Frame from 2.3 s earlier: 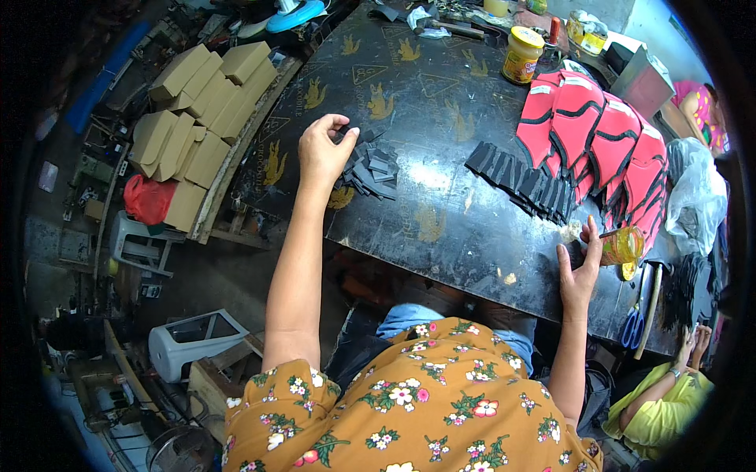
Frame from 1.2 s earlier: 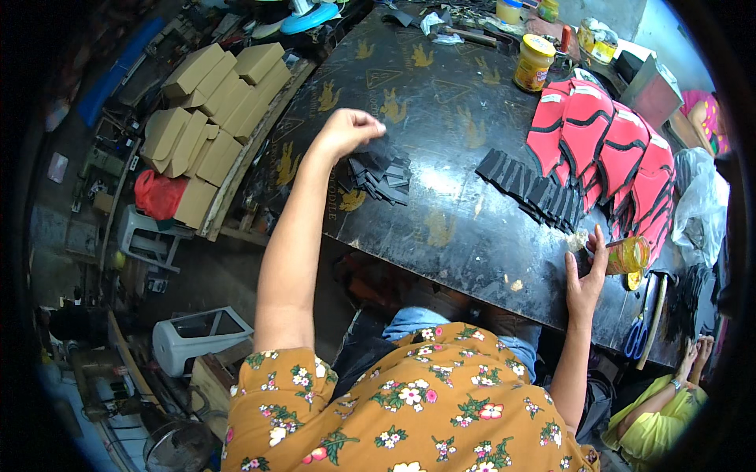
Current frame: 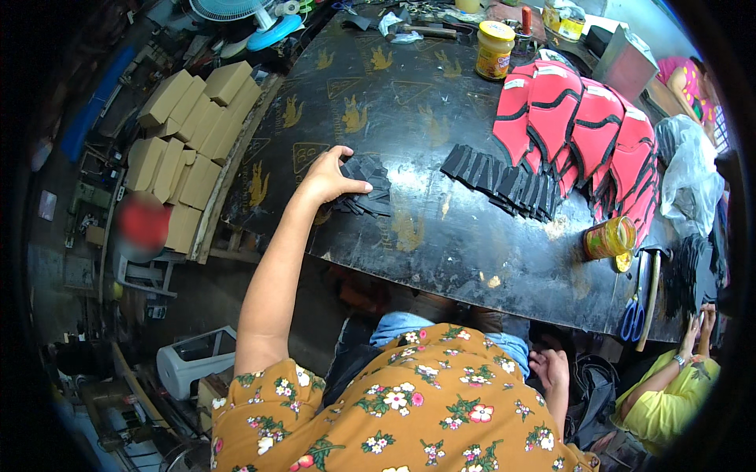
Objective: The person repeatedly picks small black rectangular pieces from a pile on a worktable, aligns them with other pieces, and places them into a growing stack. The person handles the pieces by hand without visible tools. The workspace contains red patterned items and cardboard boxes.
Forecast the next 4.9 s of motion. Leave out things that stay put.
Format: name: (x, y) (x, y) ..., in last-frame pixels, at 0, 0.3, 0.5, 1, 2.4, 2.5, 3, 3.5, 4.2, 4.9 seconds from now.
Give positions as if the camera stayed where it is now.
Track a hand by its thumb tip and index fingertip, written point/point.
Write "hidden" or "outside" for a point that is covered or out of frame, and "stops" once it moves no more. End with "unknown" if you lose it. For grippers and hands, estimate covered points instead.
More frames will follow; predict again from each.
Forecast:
bunch of small black pieces: (364, 186) (364, 186) (380, 183) (393, 182) stops
left hand: (370, 192)/(349, 154) (367, 190)/(350, 156) (379, 185)/(361, 150) (379, 164)/(351, 136) (344, 151)/(344, 139) (344, 152)/(344, 140) (340, 152)/(344, 139) (342, 153)/(344, 140) (341, 153)/(344, 139) (336, 152)/(338, 139)
right hand: (543, 350)/(543, 338) (545, 330)/(544, 321) (531, 351)/(532, 345) (549, 254)/(563, 222) stops

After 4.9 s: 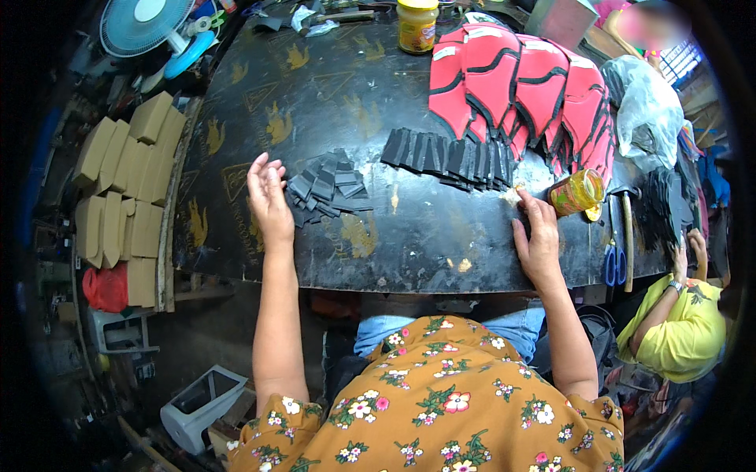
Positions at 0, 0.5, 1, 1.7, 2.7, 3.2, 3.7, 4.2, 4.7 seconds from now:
bunch of small black pieces: (327, 188) (328, 188) (319, 190) (319, 190) (310, 189) (340, 198) (338, 207) (345, 205) (340, 212)
left hand: (267, 168)/(267, 153) (336, 170)/(294, 147) (404, 193)/(403, 180) (310, 172)/(288, 151) (327, 210)/(294, 188) (353, 203)/(320, 157) (359, 205)/(316, 173) (359, 199)/(325, 167) (344, 191)/(302, 158)
right hand: (519, 223)/(522, 190) (524, 218)/(525, 186) (510, 219)/(515, 184) (442, 203)/(436, 152) (332, 234)/(307, 177) (404, 184)/(399, 132) (388, 226)/(374, 171) stops

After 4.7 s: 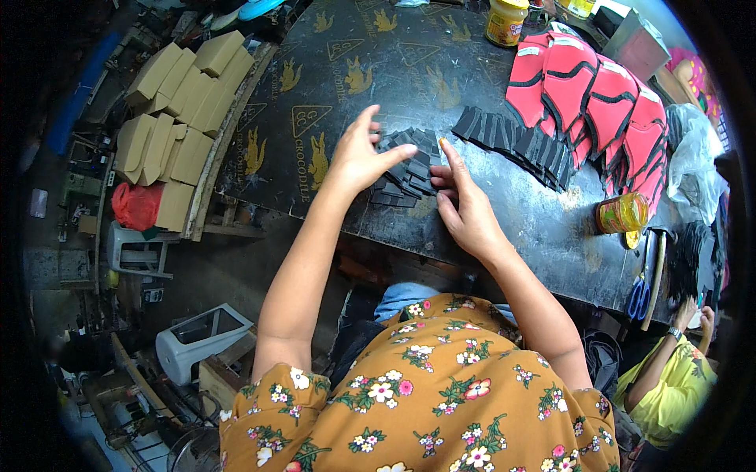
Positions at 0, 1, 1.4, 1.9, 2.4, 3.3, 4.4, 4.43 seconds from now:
bunch of small black pieces: (405, 169) (411, 167) (422, 129) (494, 209) (479, 200) (461, 195) stops
left hand: (411, 152)/(374, 114) (422, 148)/(410, 131) (411, 140)/(408, 107) (488, 256)/(498, 191) (488, 257)/(493, 236) (481, 195)/(484, 183) (529, 224)/(532, 203) (530, 224)/(534, 203)
right hand: (444, 196)/(444, 141) (426, 172)/(437, 111) (487, 173)/(506, 120) (543, 244)/(564, 203) (525, 247)/(548, 207) (625, 233)/(646, 216) (564, 242)/(557, 216) (564, 238)/(557, 212)

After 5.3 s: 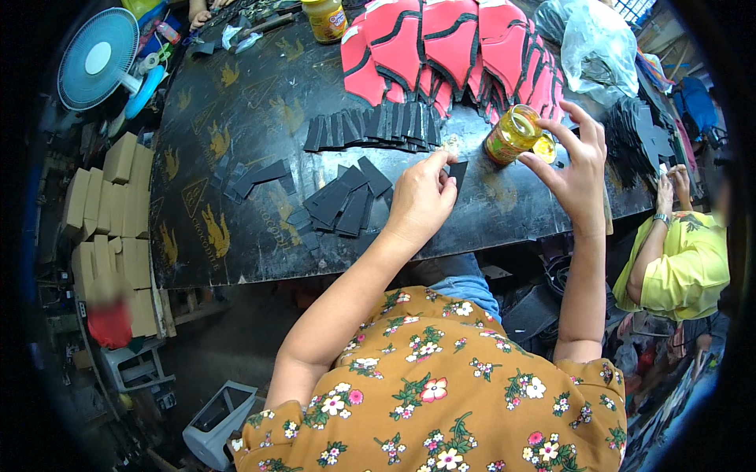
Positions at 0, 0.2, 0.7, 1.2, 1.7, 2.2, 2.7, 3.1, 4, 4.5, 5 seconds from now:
small black tapered piece: hidden hidden hidden (405, 161) (423, 185) (431, 178) (435, 183) stops
small black tapered piece: hidden hidden hidden hidden hidden hidden hidden hidden (427, 191) (420, 186) (402, 169)
left hand: (451, 181)/(452, 162) (426, 169)/(418, 148) (373, 186)/(383, 172) (400, 168)/(400, 156) (419, 176)/(420, 154) (426, 171)/(421, 160) (389, 165)/(388, 151) (403, 220)/(388, 188) (427, 199)/(428, 176) (419, 194)/(418, 173) (408, 177)/(402, 151)
right hand: (526, 155)/(542, 125) (512, 156)/(524, 122) (536, 163)/(546, 139) (480, 188)/(466, 170) (456, 188)/(436, 167) (508, 196)/(498, 175) (513, 153)/(528, 123) (541, 142)/(558, 125) (465, 191)/(450, 168) (465, 223)/(437, 206) (490, 209)/(475, 195)

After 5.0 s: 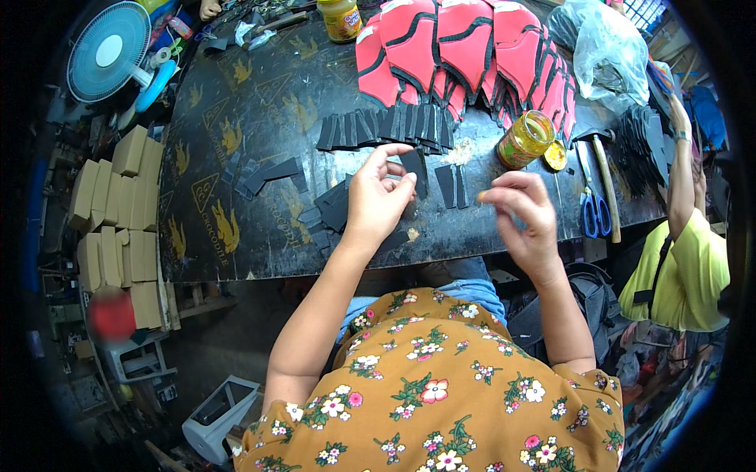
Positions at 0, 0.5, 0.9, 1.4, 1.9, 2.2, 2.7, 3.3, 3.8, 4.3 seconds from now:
small black tapered piece: (415, 171) (435, 187) stops
small black tapered piece: hidden hidden (341, 207) (334, 216) (394, 204) (422, 187) (427, 199) (416, 181) (427, 189) (427, 189)
left hand: (420, 179)/(415, 153) (409, 181)/(403, 160) (346, 220)/(335, 199) (336, 217)/(332, 208) (384, 197)/(389, 162) (413, 190)/(412, 181) (416, 190)/(421, 199) (408, 175)/(408, 166) (351, 162)/(350, 152) (363, 203)/(354, 189)
right hand: (501, 214)/(486, 199) (551, 183)/(551, 158) (535, 167)/(553, 131) (542, 143)/(560, 124) (453, 214)/(458, 146) (430, 199)/(453, 136) (452, 194)/(432, 171) (495, 216)/(480, 195) (553, 179)/(554, 153) (533, 161)/(558, 131)

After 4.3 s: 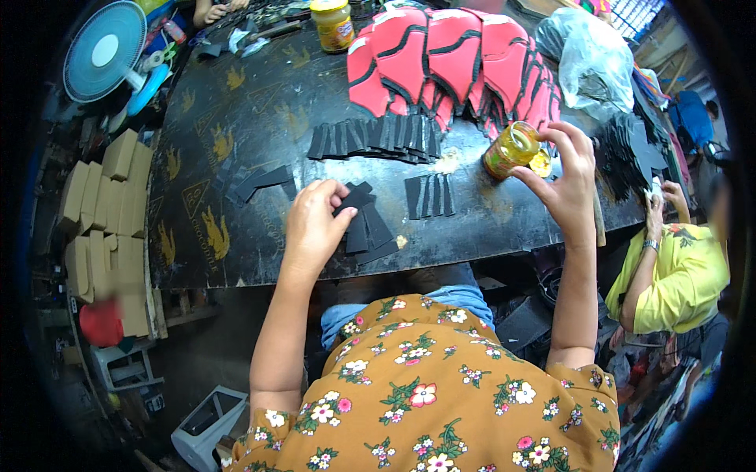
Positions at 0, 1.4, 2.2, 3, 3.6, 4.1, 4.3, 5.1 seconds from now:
small black tapered piece: (350, 198) (412, 194) (405, 195) (402, 197) hidden hidden hidden (403, 198)
small black tapered piece: hidden (444, 192) (458, 223) (452, 210) (427, 203) (414, 194) (421, 200) (367, 168)
left hand: (352, 211)/(344, 197) (405, 196)/(403, 176) (400, 190)/(399, 175) (398, 189)/(392, 169) (423, 204)/(420, 179) (414, 193)/(412, 170) (417, 198)/(417, 174) (369, 174)/(362, 154)
right hand: (518, 169)/(543, 139) (444, 184)/(458, 129) (442, 229)/(416, 198) (462, 204)/(473, 146) (455, 203)/(438, 180) (463, 230)/(432, 221) (471, 218)/(442, 201) (470, 236)/(449, 217)

